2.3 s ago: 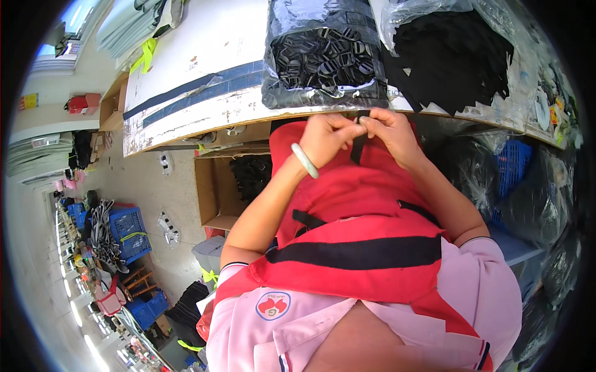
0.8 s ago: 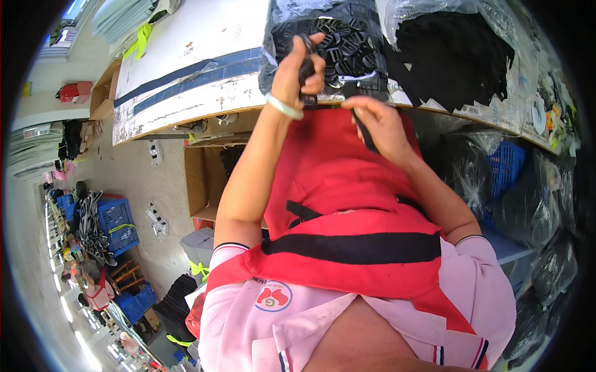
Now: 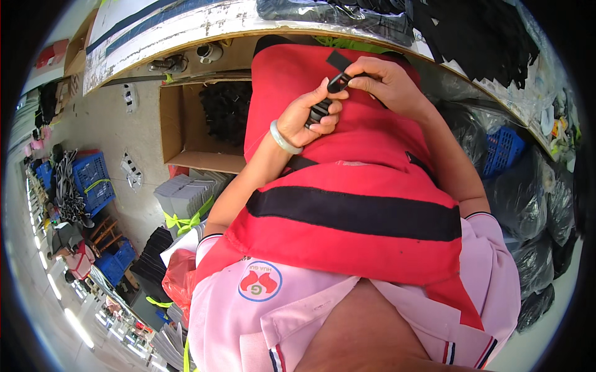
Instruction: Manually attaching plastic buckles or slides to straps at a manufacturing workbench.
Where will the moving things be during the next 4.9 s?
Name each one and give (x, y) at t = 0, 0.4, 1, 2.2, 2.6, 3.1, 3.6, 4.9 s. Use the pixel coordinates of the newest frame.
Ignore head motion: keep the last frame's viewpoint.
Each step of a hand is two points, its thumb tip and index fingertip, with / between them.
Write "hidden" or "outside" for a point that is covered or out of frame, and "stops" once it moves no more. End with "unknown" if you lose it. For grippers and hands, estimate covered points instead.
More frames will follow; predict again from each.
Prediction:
short black webbing strap: (358, 73) (362, 71) (358, 96) (331, 83) (334, 98) (328, 107) (331, 101) (331, 112)
black plastic buckle: (338, 83) (331, 84) (321, 79) (330, 87) (324, 77) (328, 91) (334, 108) (333, 106)
handful of black plastic buckles: (318, 112) (305, 105) (297, 94) (308, 107) (294, 90) (296, 110) hidden (300, 115)
left hand: (321, 82)/(341, 94) (320, 85)/(326, 89) (323, 87)/(324, 83) (316, 78)/(324, 85) (315, 78)/(318, 74) (322, 101)/(325, 94) (324, 114)/(329, 109) (323, 112)/(327, 104)
right hand: (352, 82)/(347, 78) (353, 65)/(343, 44) (343, 73)/(342, 81) (338, 77)/(335, 71) (339, 94)/(345, 102) (337, 82)/(335, 90) (340, 89)/(336, 88) (338, 101)/(337, 96)

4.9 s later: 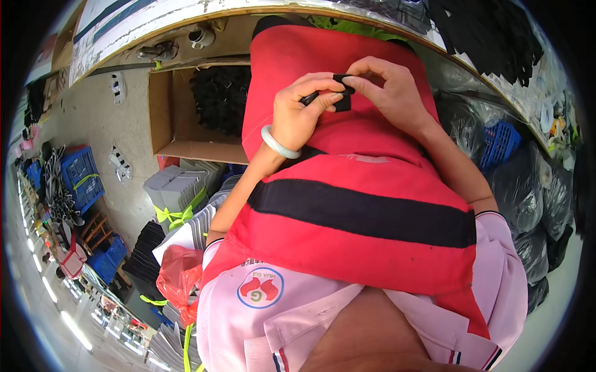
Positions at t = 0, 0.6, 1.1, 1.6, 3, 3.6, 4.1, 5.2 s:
handful of black plastic buckles: (309, 98) (310, 98) (195, 130) hidden (317, 99) (304, 72) (302, 76) (311, 93)
black plastic buckle: hidden hidden hidden (318, 92) (333, 72) (332, 52) (326, 51) (334, 64)
short black webbing strap: hidden hidden hidden hidden hidden (368, 86) (368, 76) (322, 61)
left hand: (334, 96)/(339, 87) (334, 96)/(339, 87) (224, 121)/(213, 98) (335, 117)/(336, 75) (329, 72)/(336, 76) (327, 58)/(333, 55) (325, 62)/(322, 54) (316, 61)/(327, 64)
right hand: (351, 84)/(350, 80) (349, 79)/(346, 74) (340, 80)/(331, 71) (330, 89)/(329, 88) outside (348, 63)/(348, 75) (349, 51)/(347, 63) (353, 50)/(346, 48)

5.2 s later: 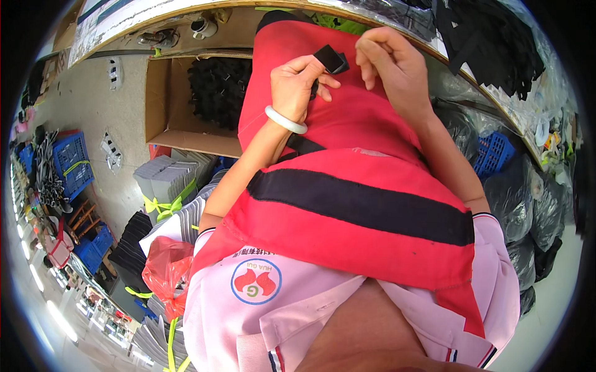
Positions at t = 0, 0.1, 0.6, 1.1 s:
handful of black plastic buckles: (314, 89) (316, 89) (303, 72) (301, 77)
short black webbing strap: (328, 59) (331, 60) (343, 74) (337, 77)
left hand: (322, 58)/(332, 62) (324, 59)/(334, 62) (327, 60)/(332, 57) (331, 72)/(334, 63)
right hand: (361, 51)/(353, 48) (355, 56)/(349, 52) (352, 80)/(358, 88) (351, 61)/(346, 67)

